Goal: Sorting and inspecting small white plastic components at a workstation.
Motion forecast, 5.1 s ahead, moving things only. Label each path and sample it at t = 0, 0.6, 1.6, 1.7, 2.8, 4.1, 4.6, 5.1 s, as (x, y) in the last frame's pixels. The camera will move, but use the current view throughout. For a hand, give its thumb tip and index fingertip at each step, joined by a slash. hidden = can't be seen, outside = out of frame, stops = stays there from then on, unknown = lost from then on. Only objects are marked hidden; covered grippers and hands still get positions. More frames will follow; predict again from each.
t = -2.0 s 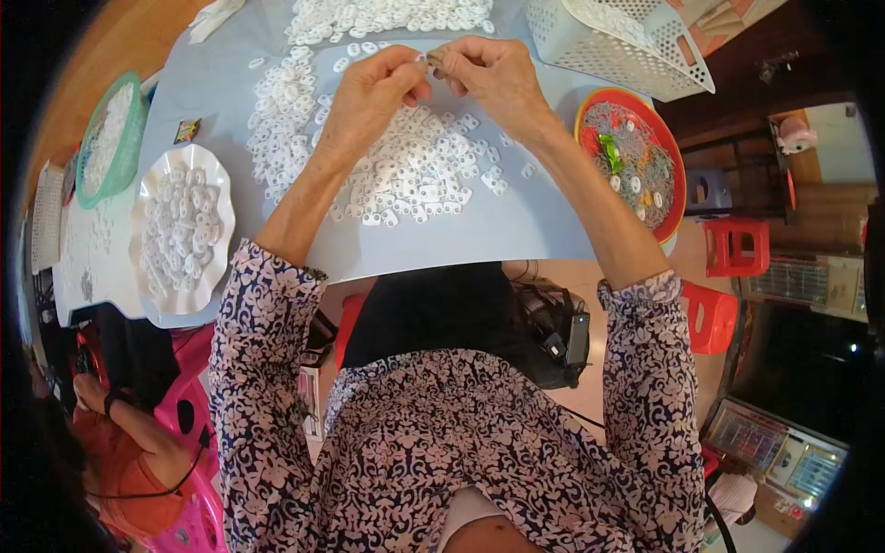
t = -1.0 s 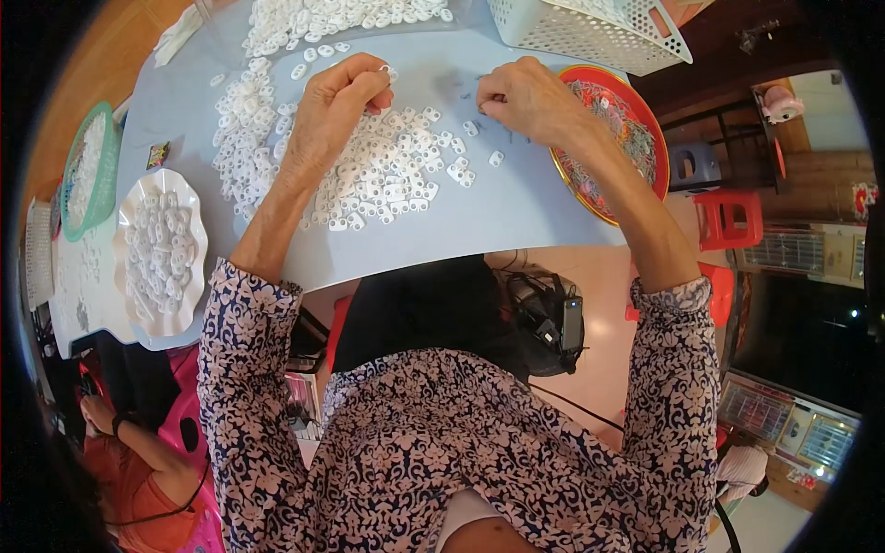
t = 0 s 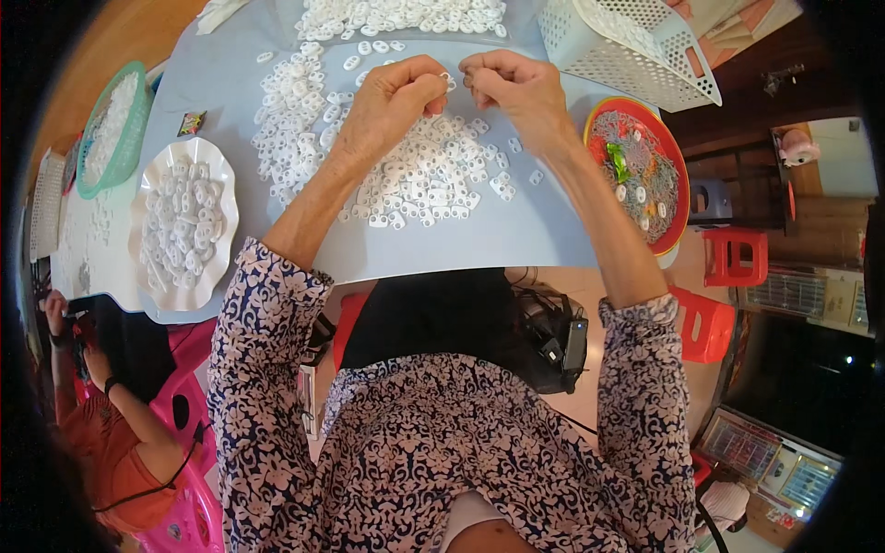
small white plastic base piece: (448, 82) (445, 87) (458, 91) (457, 91) (474, 73) (471, 74) (468, 82) (459, 90)
white oval plastic cover: hidden hidden hidden hidden hidden (435, 56) (452, 67) (453, 73)
left hand: (440, 81)/(445, 99) (437, 87)/(439, 104) (451, 96)/(450, 108) (451, 96)/(450, 108) (391, 51)/(385, 60) (432, 59)/(437, 61) (442, 61)/(450, 76) (446, 67)/(448, 85)

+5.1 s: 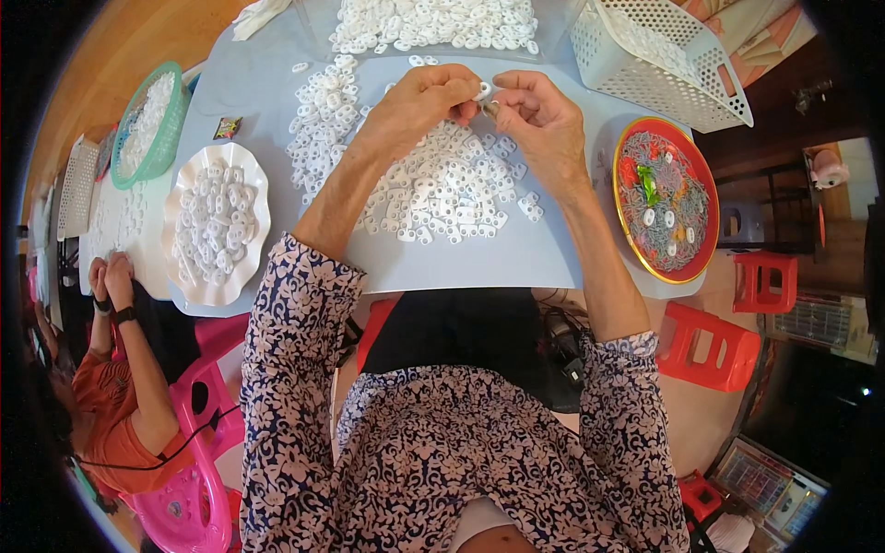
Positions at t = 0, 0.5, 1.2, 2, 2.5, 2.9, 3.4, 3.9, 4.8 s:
small white plastic base piece: (488, 108) (486, 96) (489, 100) (495, 101) (502, 104) (509, 103) (501, 97) hidden hidden
white oval plastic cover: (483, 90) (493, 89) (496, 85) (496, 92) (502, 99) (509, 99) (499, 87) hidden hidden
left hand: (476, 84)/(478, 102) (481, 83)/(482, 106) (481, 79)/(475, 106) (483, 85)/(477, 110) (489, 91)/(484, 114) (493, 92)/(487, 118) (490, 96)/(477, 114) (469, 76)/(473, 88) (484, 91)/(482, 101)
right hand: (496, 110)/(496, 83) (500, 105)/(496, 81) (501, 105)/(501, 75) (483, 113)/(494, 86) (487, 114)/(500, 95) (493, 110)/(504, 98) (510, 95)/(499, 91) (621, 21)/(620, 23) (556, 121)/(554, 115)

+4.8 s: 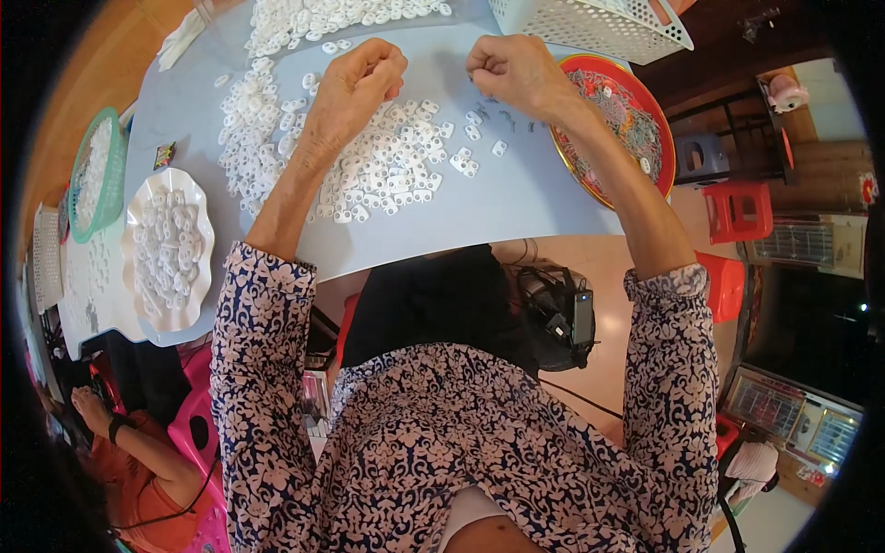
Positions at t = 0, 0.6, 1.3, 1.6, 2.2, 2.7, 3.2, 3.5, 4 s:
left hand: (398, 61)/(400, 72) (399, 63)/(399, 77) (403, 69)/(405, 79) (401, 66)/(402, 76) (307, 56)/(310, 61) (317, 65)/(319, 63) (362, 66)/(356, 63) (380, 63)/(379, 60) (372, 46)/(384, 50)
right hand: (481, 77)/(478, 71) (487, 82)/(487, 81) (483, 81)/(480, 81) (475, 79)/(476, 75) (459, 90)/(452, 81) (401, 67)/(392, 59) (403, 56)/(409, 50) (404, 48)/(407, 49) (399, 41)/(394, 49)

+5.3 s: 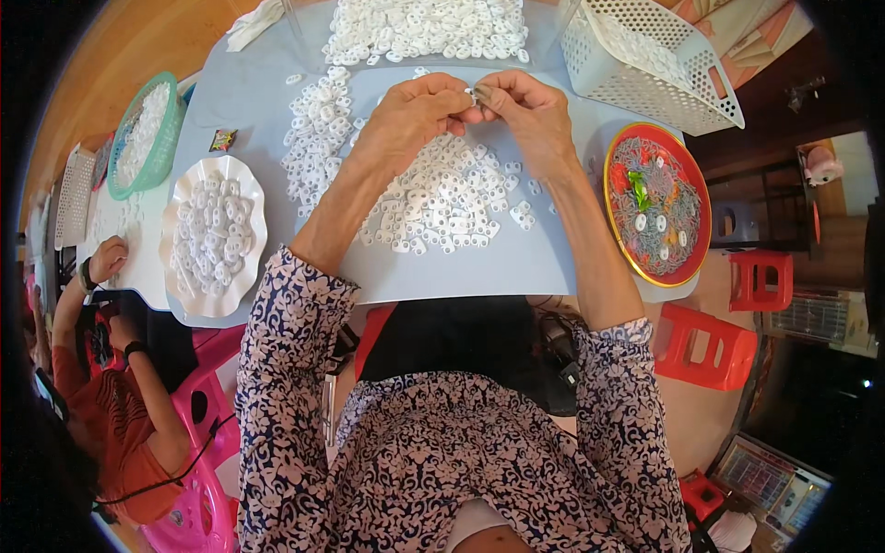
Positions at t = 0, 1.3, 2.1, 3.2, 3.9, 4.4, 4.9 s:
left hand: (465, 94)/(474, 101) (458, 91)/(467, 94) (466, 97)/(473, 102) (470, 100)/(479, 106) (404, 61)/(414, 61) (414, 91)/(411, 88) (435, 87)/(444, 89)

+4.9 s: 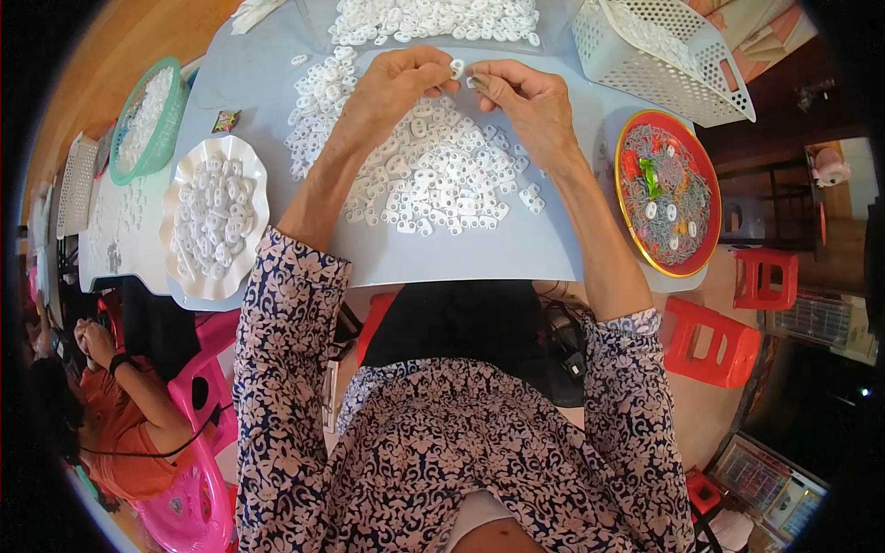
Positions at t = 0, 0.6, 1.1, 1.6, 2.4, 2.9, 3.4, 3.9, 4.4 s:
white oval plastic cover: (456, 68) (460, 77) (471, 64) (470, 68) (469, 74) (479, 77) (486, 75) (483, 69) hidden
left hand: (442, 66)/(452, 69) (447, 73)/(456, 79) (459, 69)/(461, 90) (456, 69)/(452, 89) (459, 66)/(457, 90) (463, 74)/(458, 95) (471, 70)/(466, 94) (468, 82)/(467, 87) (365, 24)/(380, 26)
right hand: (480, 79)/(471, 75) (473, 91)/(465, 70) (479, 80)/(473, 57) (477, 81)/(475, 59) (464, 95)/(469, 67) (471, 91)/(481, 73) (478, 88)/(482, 76) (486, 75)/(481, 69) (629, 12)/(631, 9)

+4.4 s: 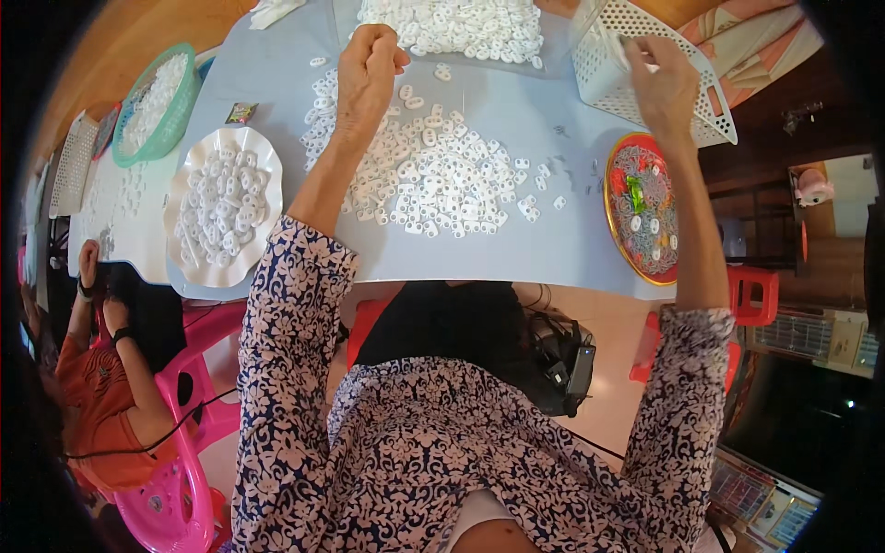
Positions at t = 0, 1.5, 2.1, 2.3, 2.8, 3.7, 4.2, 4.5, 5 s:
small white plastic base piece: hidden (430, 56) (453, 71) (459, 79) (474, 97) (475, 98) (481, 102) stops
left hand: (386, 36)/(397, 39) (421, 53)/(427, 62) (443, 65)/(446, 76) (450, 113)/(441, 116) (469, 98)/(463, 113) (467, 95)/(466, 109) (471, 103)/(468, 119) stops
right hand: (624, 42)/(627, 39) (474, 80)/(469, 80) (444, 95)/(441, 85) (478, 90)/(479, 83) (489, 97)/(482, 96) (509, 135)/(508, 135) (503, 106)/(498, 101) (497, 97)/(489, 93) (496, 98)/(495, 79)

